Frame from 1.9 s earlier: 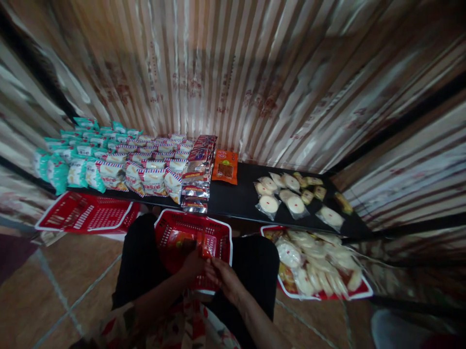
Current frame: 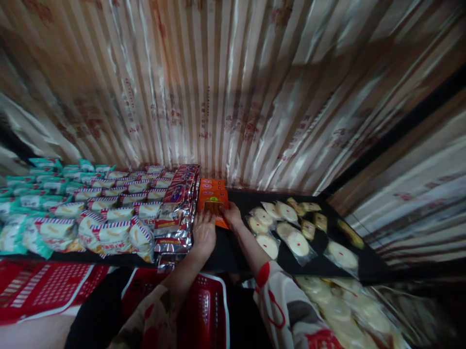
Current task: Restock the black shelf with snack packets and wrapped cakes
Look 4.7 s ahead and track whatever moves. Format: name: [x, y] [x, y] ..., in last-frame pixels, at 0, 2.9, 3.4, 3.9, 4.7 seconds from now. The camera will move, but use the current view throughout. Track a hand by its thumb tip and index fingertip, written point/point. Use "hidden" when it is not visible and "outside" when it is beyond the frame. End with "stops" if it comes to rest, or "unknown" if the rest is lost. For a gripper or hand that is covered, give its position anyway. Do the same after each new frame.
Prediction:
orange snack packet: hidden [175, 307] [177, 308] [179, 344] [232, 329]
right hand: [220, 206]/[223, 203] [179, 296]/[179, 296] [183, 299]/[183, 301] [177, 316]/[174, 323] outside

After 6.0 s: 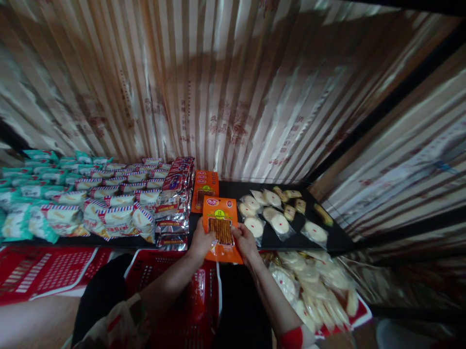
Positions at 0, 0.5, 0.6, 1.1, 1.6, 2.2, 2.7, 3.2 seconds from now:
orange snack packet: [221, 231] [213, 207] [211, 206] [207, 200] stops
left hand: [217, 236]/[214, 220] [213, 226]/[219, 217] [211, 222]/[217, 214] [207, 216]/[211, 208] [206, 217]/[210, 210] [210, 223]/[210, 212] stops
right hand: [231, 226]/[232, 229] [223, 206]/[221, 207] [221, 204]/[219, 205] [218, 199]/[219, 197] [212, 197]/[213, 191] [197, 194]/[200, 187] stops

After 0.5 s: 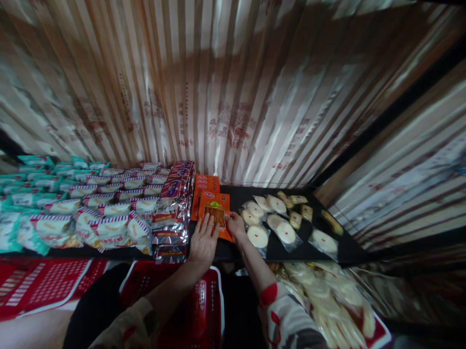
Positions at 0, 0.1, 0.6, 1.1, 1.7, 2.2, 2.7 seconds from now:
orange snack packet: [213, 215] [212, 214] [207, 207] stops
left hand: [214, 237]/[220, 226] [211, 232]/[218, 223] [207, 225]/[212, 216] [207, 226]/[210, 218] [211, 233]/[211, 220] stops
right hand: [225, 214]/[223, 215] [222, 211]/[220, 212] [219, 206]/[220, 203] [213, 204]/[213, 197] [197, 200]/[200, 192] stops

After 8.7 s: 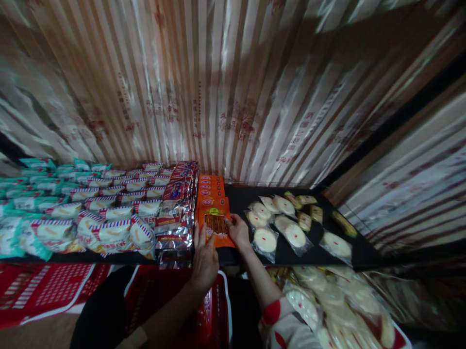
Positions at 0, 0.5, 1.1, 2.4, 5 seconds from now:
left hand: [210, 248]/[215, 233] [210, 249]/[212, 233] [208, 249]/[210, 233] [211, 256]/[212, 242] [177, 302]/[178, 306]
right hand: [227, 219]/[225, 217] [224, 216]/[225, 208] [222, 216]/[223, 210] [211, 216]/[213, 207] [175, 328]/[178, 328]

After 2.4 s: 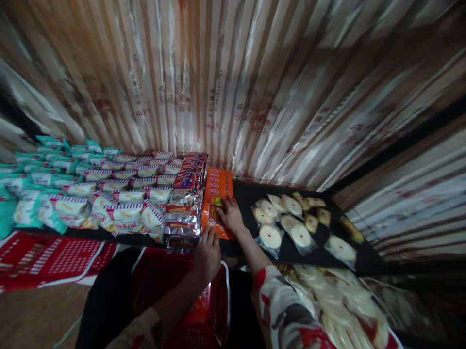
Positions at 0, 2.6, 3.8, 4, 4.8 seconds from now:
orange snack packet: hidden [190, 307] [224, 263] [227, 262] [224, 227]
left hand: [217, 245]/[219, 233] [182, 284]/[182, 288] [229, 288]/[230, 281] [231, 287]/[232, 275] [229, 262]/[235, 245]
right hand: [219, 208]/[221, 199] [179, 307]/[182, 307] [241, 316]/[234, 302] [257, 290]/[257, 276] [239, 228]/[242, 228]

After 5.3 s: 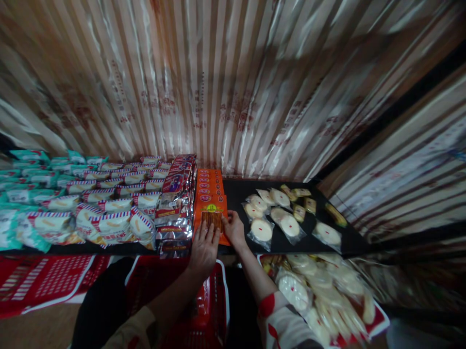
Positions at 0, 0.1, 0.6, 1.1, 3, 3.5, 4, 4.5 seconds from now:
orange snack packet: hidden hidden hidden hidden [182, 300] [182, 316] [181, 342] [183, 345]
right hand: [225, 216]/[225, 212] [225, 217]/[226, 211] [221, 215]/[220, 210] [198, 209]/[201, 198] [195, 292]/[191, 281] unknown

